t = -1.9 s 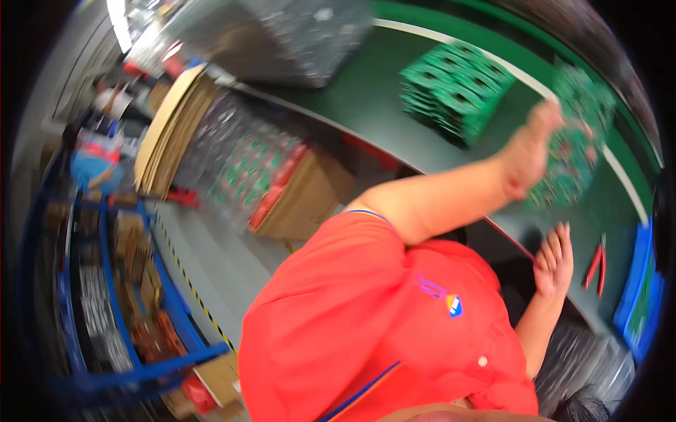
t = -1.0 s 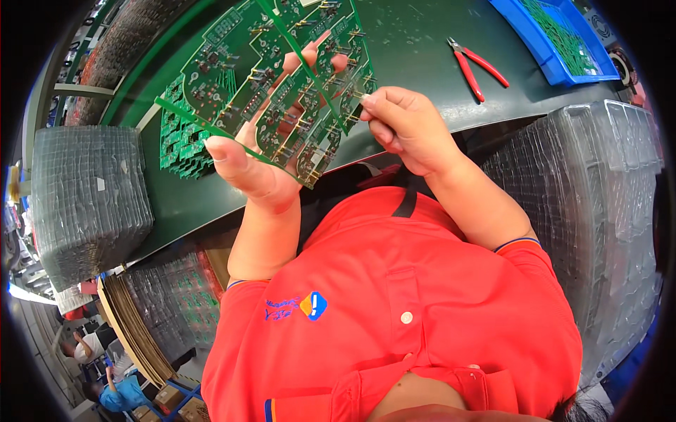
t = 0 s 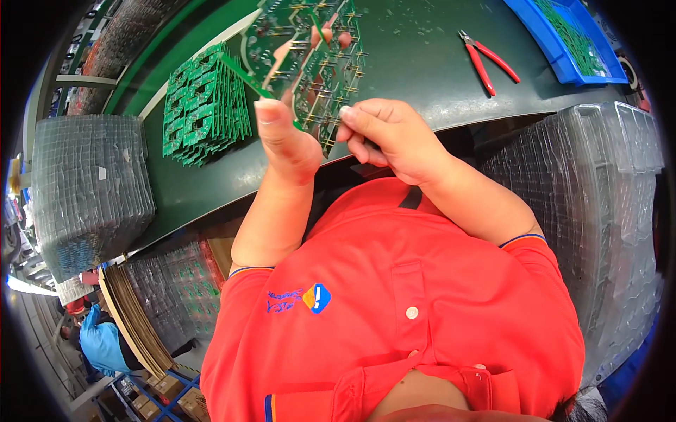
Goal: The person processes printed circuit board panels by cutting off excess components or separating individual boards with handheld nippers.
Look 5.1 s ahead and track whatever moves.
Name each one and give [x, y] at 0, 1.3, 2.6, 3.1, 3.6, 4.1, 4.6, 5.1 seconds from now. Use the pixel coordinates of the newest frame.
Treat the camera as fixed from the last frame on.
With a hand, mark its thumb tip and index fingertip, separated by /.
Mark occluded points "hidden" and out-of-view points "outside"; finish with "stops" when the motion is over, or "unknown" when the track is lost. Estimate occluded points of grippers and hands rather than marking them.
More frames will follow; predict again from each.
green circuit board panel: [306, 69] [313, 75] [313, 71] [322, 75] [322, 87] [325, 95] [337, 99] [330, 89]
handful of small black caps: [372, 142] [408, 101] [372, 138] [376, 128] [395, 96] [397, 95] [401, 87] [394, 100]
left hand: [240, 109]/[313, 32] [234, 141]/[316, 55] [284, 116]/[308, 47] [300, 134]/[317, 53] [286, 157]/[309, 67] [280, 172]/[310, 78] [301, 162]/[323, 80] [302, 143]/[330, 74]
right hand: [348, 110]/[345, 139] [389, 66]/[383, 88] [345, 101]/[345, 133] [347, 94]/[341, 120] [380, 64]/[367, 86] [384, 58]/[370, 81] [382, 50]/[369, 71] [369, 63]/[359, 88]

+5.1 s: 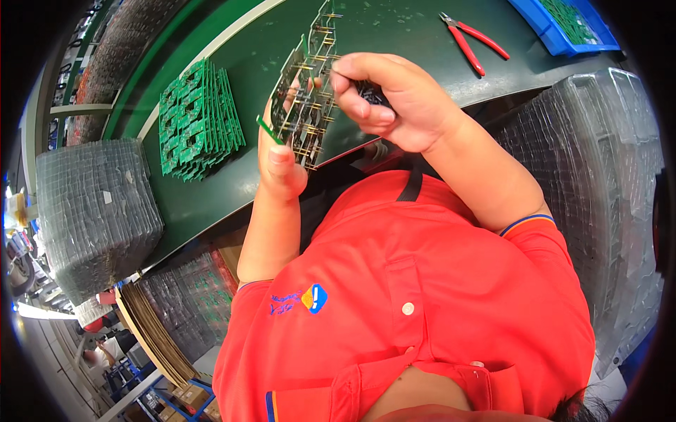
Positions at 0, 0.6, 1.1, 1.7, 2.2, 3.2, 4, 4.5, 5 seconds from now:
green circuit board panel: [306, 93] [293, 75] [290, 76] [323, 76] [333, 89] [155, 159] [152, 129] [86, 151] [173, 125]
handful of small black caps: [373, 95] [359, 109] [354, 130] [370, 104] [382, 79] hidden hidden hidden hidden
left hand: [282, 153]/[309, 77] [309, 135]/[319, 70] [288, 131]/[296, 72] [303, 158]/[313, 80] [309, 183]/[320, 90] [180, 152]/[235, 105] [150, 105]/[163, 100] [103, 138]/[114, 113] [157, 115]/[158, 109]
right hand: [342, 61]/[336, 88] [328, 67]/[323, 101] [321, 96]/[318, 125] [344, 59]/[333, 93] [361, 36]/[347, 67] unknown

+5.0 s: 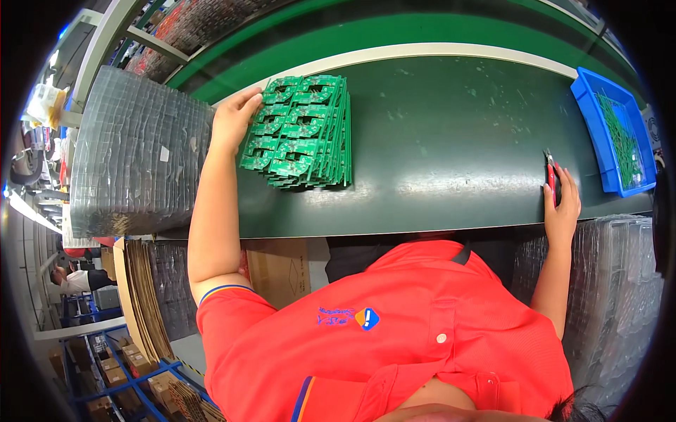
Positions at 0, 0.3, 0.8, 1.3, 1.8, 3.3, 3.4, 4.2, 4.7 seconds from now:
red-handled nippers: [551, 177] [553, 175] [580, 187] [557, 195] [562, 196] [579, 198] stops
stack of green circuit board panels: [304, 137] [313, 135] [489, 112] [546, 100] [565, 110] stops
green circuit board panel: [293, 127] [305, 122] [577, 120] [559, 100] [622, 161] [622, 161] [622, 161] [573, 88] [577, 92]
clear plastic compartment tray: hidden hidden hidden hidden hidden [407, 126] [400, 129] [395, 136] [392, 135]
left hand: [260, 99]/[259, 93] [238, 125]/[279, 119] [441, 78]/[459, 83] [516, 63]/[496, 59] [518, 80]/[508, 68] [204, 96]/[209, 59] [246, 108]/[250, 72] [347, 150]/[346, 124] [343, 149]/[344, 125]
right hand: [550, 187]/[560, 168] [551, 184]/[559, 167] [568, 190]/[579, 177] [555, 196]/[562, 178] [573, 211]/[579, 195] [402, 222]/[406, 171] [400, 223]/[403, 174] [553, 79]/[569, 72] [555, 78]/[571, 63]

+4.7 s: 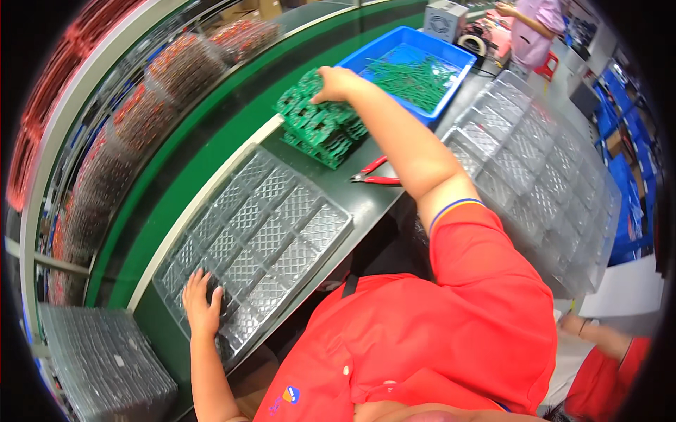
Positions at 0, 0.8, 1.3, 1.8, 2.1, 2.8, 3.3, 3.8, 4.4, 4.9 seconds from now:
red-handled nippers: [373, 174] hidden hidden hidden hidden hidden [368, 179] [273, 294] [286, 285] [279, 285]
green circuit board panel: [315, 108] [201, 355] [231, 387] [222, 389] [213, 377] hidden hidden hidden hidden hidden
green circuit board half-panel: hidden hidden hidden hidden hidden [241, 294] [254, 284] [262, 297] [249, 286] [223, 266]
left hand: [218, 290]/[208, 273] [230, 277]/[243, 268] [255, 303]/[245, 285] [228, 296]/[223, 282] [226, 276]/[225, 265] [219, 295]/[227, 275] [240, 289]/[241, 265] [250, 301]/[252, 274] [232, 292]/[231, 266] [243, 285]/[249, 263]
right hand: [315, 103]/[323, 73] [264, 219]/[247, 197] [275, 243]/[256, 233] [251, 226]/[239, 211] [246, 218]/[235, 206] [315, 159]/[316, 136] [383, 174]/[383, 156] [316, 291]/[279, 251] [322, 274]/[287, 256] [314, 265]/[285, 240]

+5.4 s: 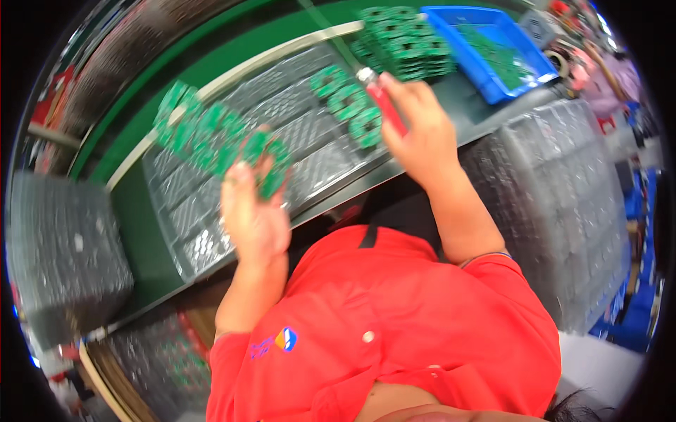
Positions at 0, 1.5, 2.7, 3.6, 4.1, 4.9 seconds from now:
red-handled nippers: [383, 102] [284, 169] [247, 126] [252, 143] [252, 177] [254, 179]
green circuit board half-panel: [222, 139] [245, 201] [238, 154] [245, 192] [241, 215] [237, 216]
small curved green circuit board: hidden hidden hidden hidden [177, 197] [181, 211]
left hand: [242, 164]/[249, 139] [216, 183]/[217, 160] [197, 137]/[206, 132] [215, 168]/[225, 164] [176, 195]/[181, 191] [203, 230]/[201, 228]
right hand: [399, 119]/[391, 83] [283, 185]/[259, 162] [248, 139]/[229, 113] [251, 155]/[236, 135] [261, 181]/[247, 176] [254, 191]/[235, 172]

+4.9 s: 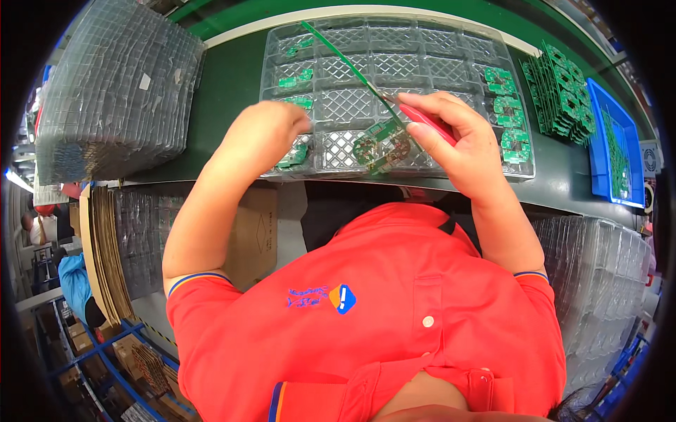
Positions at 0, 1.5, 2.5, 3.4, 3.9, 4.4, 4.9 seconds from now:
red-handled nippers: [423, 120] [642, 167] [541, 130] [500, 120] [506, 107] [521, 104] [509, 86]
green circuit board half-panel: [508, 113] [508, 113] [485, 124] [444, 134] [454, 145] [479, 136] [467, 89]
small curved green circuit board: hidden hidden hidden [427, 97] [349, 153] [349, 133] [349, 133]
left hand: [312, 134]/[308, 130] [366, 46]/[362, 44] [497, 61]/[494, 56] [415, 84]/[419, 83] [363, 134]/[360, 130] [469, 45]/[474, 50] [435, 33]/[435, 34]
right hand: [415, 131]/[406, 101] [637, 160]/[647, 161] [539, 148]/[532, 104] [487, 125]/[483, 91] [502, 120]/[495, 86] [528, 111]/[508, 86] [501, 89]/[499, 68]

